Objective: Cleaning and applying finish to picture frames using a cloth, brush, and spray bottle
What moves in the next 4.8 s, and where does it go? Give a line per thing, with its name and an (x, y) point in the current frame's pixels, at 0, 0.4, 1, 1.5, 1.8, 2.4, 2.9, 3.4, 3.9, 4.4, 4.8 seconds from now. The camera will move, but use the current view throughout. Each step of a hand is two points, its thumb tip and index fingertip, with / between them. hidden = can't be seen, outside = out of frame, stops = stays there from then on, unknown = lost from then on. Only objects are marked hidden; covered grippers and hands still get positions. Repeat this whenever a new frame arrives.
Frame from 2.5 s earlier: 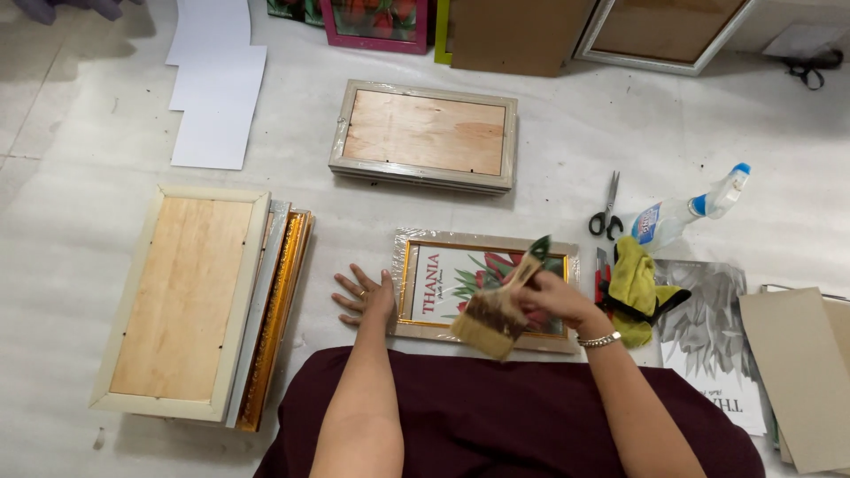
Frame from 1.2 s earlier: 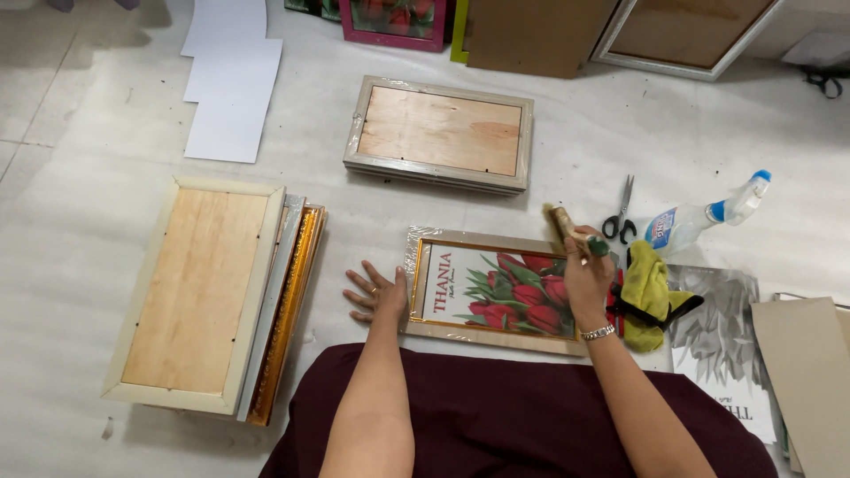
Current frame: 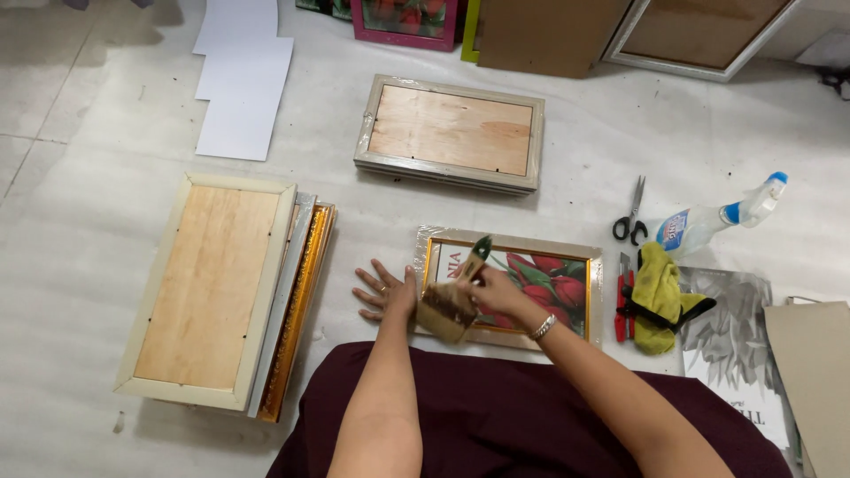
wide paintbrush with green-tipped wooden handle: (457, 292) (502, 207) (450, 244) (547, 227) (619, 205) (588, 190) stops
clear spray bottle with blue nozzle: (711, 220) (711, 220) (711, 220) (711, 220) (711, 220) (711, 220) (711, 220) (656, 274) (589, 327) (578, 323) (685, 312)
right hand: (461, 286)/(463, 280) (495, 209)/(502, 199) (453, 234)/(455, 224) (562, 220)/(572, 206) (631, 200)/(633, 192) (569, 218)/(559, 204) (704, 202)/(741, 220) (647, 237)/(652, 227) (539, 303)/(561, 299) (529, 306)/(544, 291) (657, 266)/(690, 246)

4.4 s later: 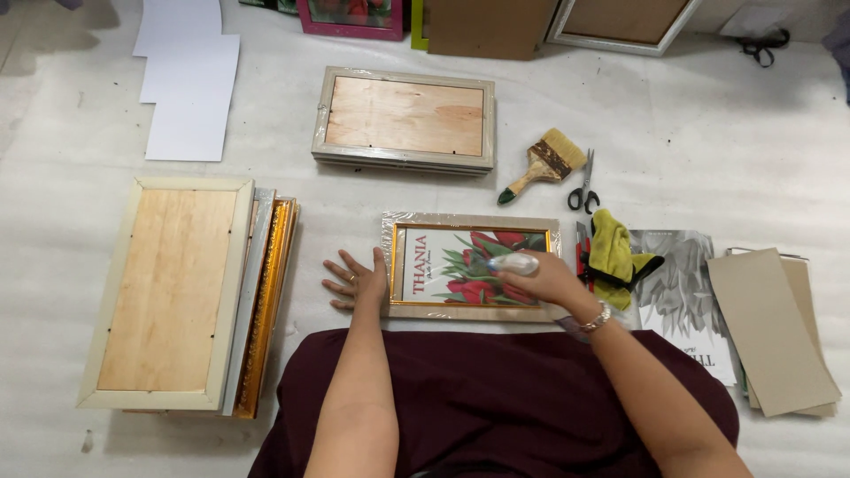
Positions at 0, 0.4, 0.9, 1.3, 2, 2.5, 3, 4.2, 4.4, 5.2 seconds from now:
clear spray bottle with blue nozzle: (545, 291) (639, 270) (655, 181) stops
yellow cloth with black trim: (614, 259) (614, 259) (614, 259) (616, 257) (464, 284) (477, 299) (480, 303) (411, 284) (497, 277) (430, 252)
left hand: (376, 247)/(341, 255) (377, 247)/(339, 254) (377, 250)/(336, 256) (377, 249)/(338, 255) (379, 253)/(362, 255) (379, 270)/(370, 265) (378, 269)/(373, 263) (430, 282)/(413, 261) (516, 289)/(500, 272) (441, 249)/(433, 231)
right hand: (498, 279)/(511, 265) (611, 230)/(640, 210) (660, 163)/(689, 157) (594, 226)/(627, 219) (458, 287)/(445, 272) (484, 311)/(470, 300) (447, 297)/(452, 286) (565, 275)/(564, 266) (564, 273)/(562, 264) (564, 268)/(560, 258)

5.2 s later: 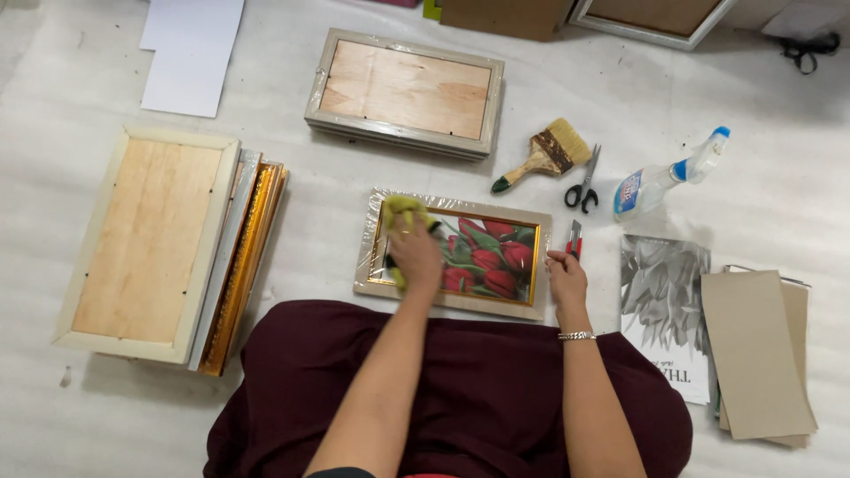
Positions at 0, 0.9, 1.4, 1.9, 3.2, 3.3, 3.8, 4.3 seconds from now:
yellow cloth with black trim: (406, 231) (384, 206) (527, 241) (388, 231) (433, 240) (474, 247) (465, 255) (423, 256)
left hand: (427, 230)/(421, 211) (409, 222)/(392, 193) (534, 258)/(546, 237) (409, 240)/(392, 214) (444, 264)/(443, 238) (481, 274)/(486, 245) (459, 284)/(469, 260) (432, 267)/(434, 248)
right hand: (552, 263)/(549, 253) (542, 260)/(540, 253) (552, 262)/(555, 251) (546, 260)/(555, 248) (559, 258)/(565, 245) stops

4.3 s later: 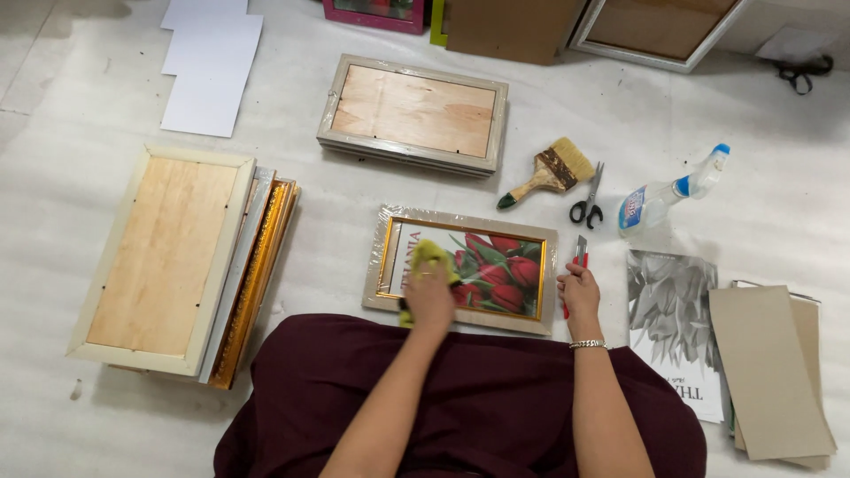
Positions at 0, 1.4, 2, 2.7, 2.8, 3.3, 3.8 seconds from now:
yellow cloth with black trim: (429, 274) (492, 294) (422, 264) (524, 280) (524, 278) (384, 236) (527, 262)
left hand: (438, 285)/(439, 266) (506, 306)/(516, 301) (425, 284)/(441, 265) (538, 294)/(551, 279) (534, 293)/(545, 282) (402, 251)/(394, 226) (542, 271)/(550, 261)

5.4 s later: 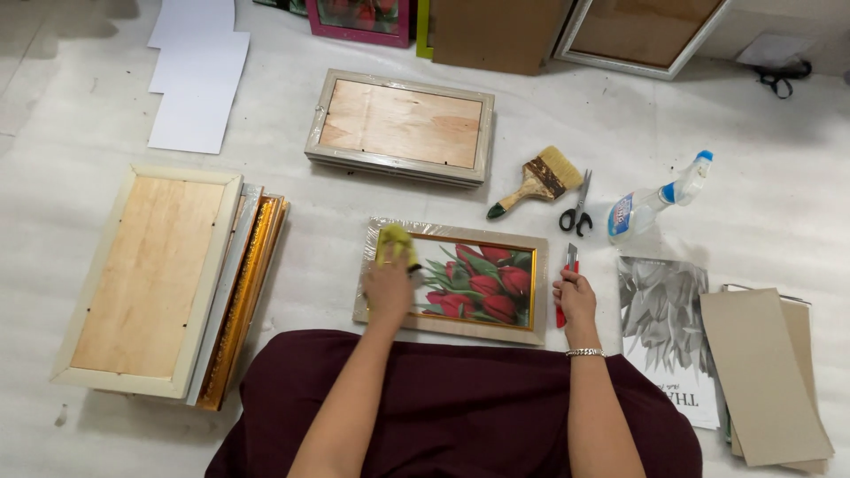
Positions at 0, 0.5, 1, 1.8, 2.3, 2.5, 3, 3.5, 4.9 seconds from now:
yellow cloth with black trim: (396, 255) (484, 284) (455, 287) (507, 308) (378, 279) (385, 279) (521, 313) (385, 289) (445, 265)
left hand: (406, 280)/(411, 254) (497, 291)/(502, 276) (457, 319)/(467, 294) (515, 324)/(528, 307) (373, 302)/(377, 283) (393, 298)/(393, 285) (530, 332)/(539, 328) (393, 309)/(401, 290) (454, 275)/(461, 251)

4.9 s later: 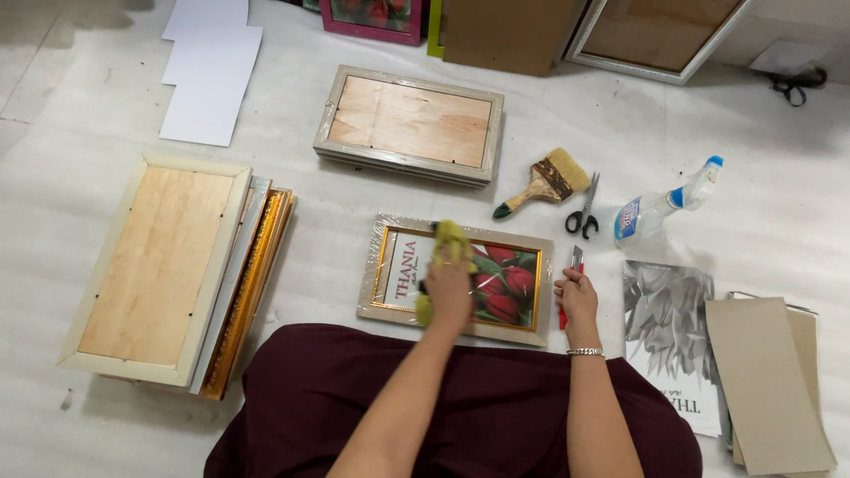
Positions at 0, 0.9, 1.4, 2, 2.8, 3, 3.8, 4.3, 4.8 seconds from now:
yellow cloth with black trim: (448, 262) (389, 242) (529, 275) (391, 242) (484, 276) (404, 257) (505, 312) (376, 294) (504, 310)
left hand: (457, 272)/(463, 248) (410, 254)/(394, 227) (542, 286)/(549, 278) (400, 255)/(399, 233) (488, 288)/(493, 286) (413, 270)/(417, 256) (511, 327)/(521, 322) (381, 300)/(396, 295) (519, 323)/(525, 318)

